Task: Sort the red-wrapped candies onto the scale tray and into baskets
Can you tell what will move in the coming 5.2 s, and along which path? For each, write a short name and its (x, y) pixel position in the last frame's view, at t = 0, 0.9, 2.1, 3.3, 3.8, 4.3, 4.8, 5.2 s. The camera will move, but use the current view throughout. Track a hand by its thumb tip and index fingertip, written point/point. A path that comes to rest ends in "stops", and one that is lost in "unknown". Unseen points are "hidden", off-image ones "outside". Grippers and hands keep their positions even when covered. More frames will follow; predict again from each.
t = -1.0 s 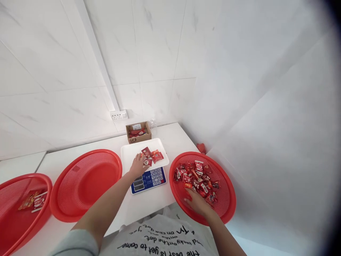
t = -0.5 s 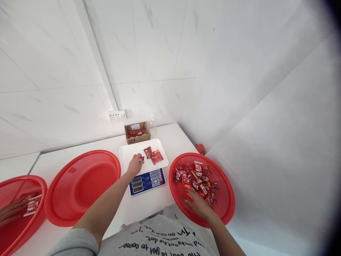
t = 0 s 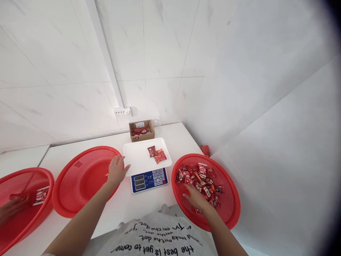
bunch of small red candies: (110, 173) hidden (107, 183) stops
bunch of red candy packets: (158, 154) (160, 148) (114, 177) stops
handful of red-wrapped candies: hidden hidden hidden (195, 185) (180, 192) (170, 178) (165, 175) (166, 176)
left hand: (128, 164)/(125, 157) (160, 151)/(160, 143) (147, 184)/(149, 179) (167, 199)/(167, 194) (182, 183)/(186, 187) (170, 170)/(173, 172) (164, 160)/(167, 165) (162, 164)/(165, 166)
right hand: (185, 194)/(183, 184) (211, 211)/(209, 199) (188, 188)/(185, 172) (194, 184)/(192, 181) (180, 188)/(178, 183) (169, 177)/(168, 174) (163, 174)/(161, 170) (166, 176)/(165, 172)

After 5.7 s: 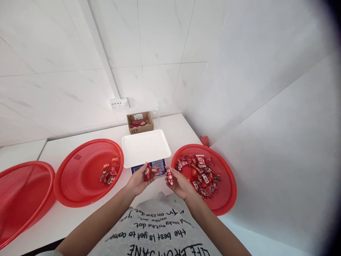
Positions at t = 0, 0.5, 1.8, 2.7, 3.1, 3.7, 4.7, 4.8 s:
handful of red-wrapped candies: (151, 173) (144, 153) stops
few red candy packets: hidden hidden hidden hidden (190, 163) (177, 168) (157, 152) (154, 147)
dark red and white candy packets: hidden hidden hidden hidden hidden (152, 168) (144, 195) (143, 194)
left hand: (149, 163)/(152, 167) (144, 149)/(145, 148) (146, 168)/(144, 167) (154, 181)/(153, 181) (167, 161)/(167, 160) (155, 162)/(156, 164) (143, 191)/(140, 190) (142, 191)/(139, 190)
right hand: (168, 168)/(166, 168) (168, 168)/(168, 166) (161, 159)/(165, 153) (195, 179)/(195, 176) (191, 157)/(191, 155) (177, 160)/(176, 159) (158, 150)/(159, 149) (154, 148)/(155, 147)

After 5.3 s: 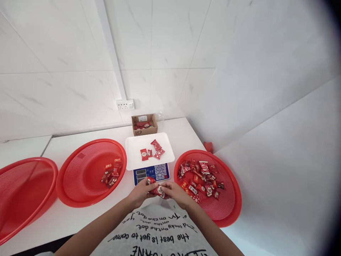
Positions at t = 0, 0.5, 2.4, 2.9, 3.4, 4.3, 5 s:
red plastic mesh basket: (92, 172) (92, 172) (92, 172) (92, 172) (92, 172) (91, 171) (91, 158)
dark red and white candy packets: (156, 188) (145, 182) (152, 157) stops
left hand: (159, 182)/(155, 182) (153, 173)/(149, 175) unknown
right hand: (159, 188)/(159, 189) (167, 168)/(168, 169) (201, 188)/(201, 185) (187, 176)/(186, 173) (181, 174)/(182, 167) (190, 183)/(186, 181) (191, 194)/(189, 186)

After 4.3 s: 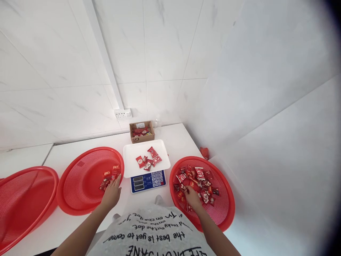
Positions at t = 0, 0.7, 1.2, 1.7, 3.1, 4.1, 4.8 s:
red plastic mesh basket: (91, 180) (90, 167) (79, 151) stops
red plastic mesh basket: (22, 205) (22, 205) hidden hidden (84, 200) (84, 200) (80, 221)
handful of red-wrapped candies: (142, 161) (142, 161) (142, 161) (142, 161) (147, 158) (117, 170) (52, 227)
few red candy packets: (153, 153) (153, 153) (153, 153) (153, 153) (155, 157) (123, 168) (60, 222)
dark red and white candy packets: (149, 164) (149, 164) (149, 164) (149, 164) (150, 159) (116, 171) (42, 243)
left hand: (118, 186)/(120, 176) (107, 181)/(111, 172) unknown
right hand: (186, 190)/(183, 188) (187, 200)/(185, 193) (191, 202)/(188, 195) (185, 196)/(183, 190) (191, 198)/(188, 193) (186, 196)/(184, 190) (190, 201)/(188, 193)

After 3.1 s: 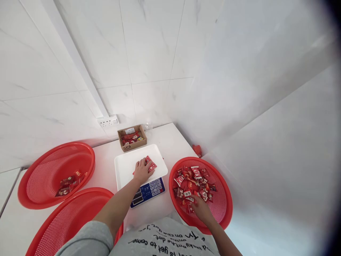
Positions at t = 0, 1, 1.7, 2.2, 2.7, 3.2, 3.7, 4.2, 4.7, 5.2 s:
red plastic mesh basket: (75, 228) (75, 228) outside outside stops
handful of red-wrapped candies: (142, 168) (110, 188) outside stops
few red candy packets: (151, 164) (116, 184) outside stops
dark red and white candy packets: (146, 169) (111, 191) outside stops
orange and red wrapped candies: hidden hidden hidden hidden hidden hidden hidden (194, 180) (165, 192) (161, 208)
left hand: (153, 170)/(152, 162) (115, 191)/(114, 186) (124, 228)/(118, 208) unknown
right hand: (192, 202)/(189, 196) (187, 200)/(184, 194) (191, 204)/(188, 196) (199, 193)/(206, 184) (190, 185)/(199, 179) (193, 179)/(202, 176) (199, 184)/(198, 182) (193, 179)/(192, 177) (168, 201)/(167, 199) (170, 216)/(168, 214)

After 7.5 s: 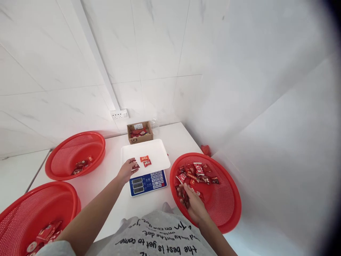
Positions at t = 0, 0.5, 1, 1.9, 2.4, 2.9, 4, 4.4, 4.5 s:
red candy with white print: (183, 193) (157, 178) (140, 164) (138, 161) stops
small bunch of dark red candies: (135, 166) (149, 188) (132, 172) (142, 191) (144, 202) (142, 203) (156, 182) (151, 181) (150, 185)
left hand: (138, 163)/(136, 159) (156, 176)/(154, 182) (140, 161)/(137, 167) (149, 192)/(146, 188) (151, 203)/(149, 201) (149, 200)/(147, 199) (159, 181)/(158, 170) (152, 184)/(156, 172) (152, 185)/(155, 175)
right hand: (183, 183)/(180, 186) (156, 175)/(156, 170) (156, 175)/(157, 171) (172, 190)/(170, 185) (185, 206)/(186, 188) (202, 184)/(203, 178) unknown

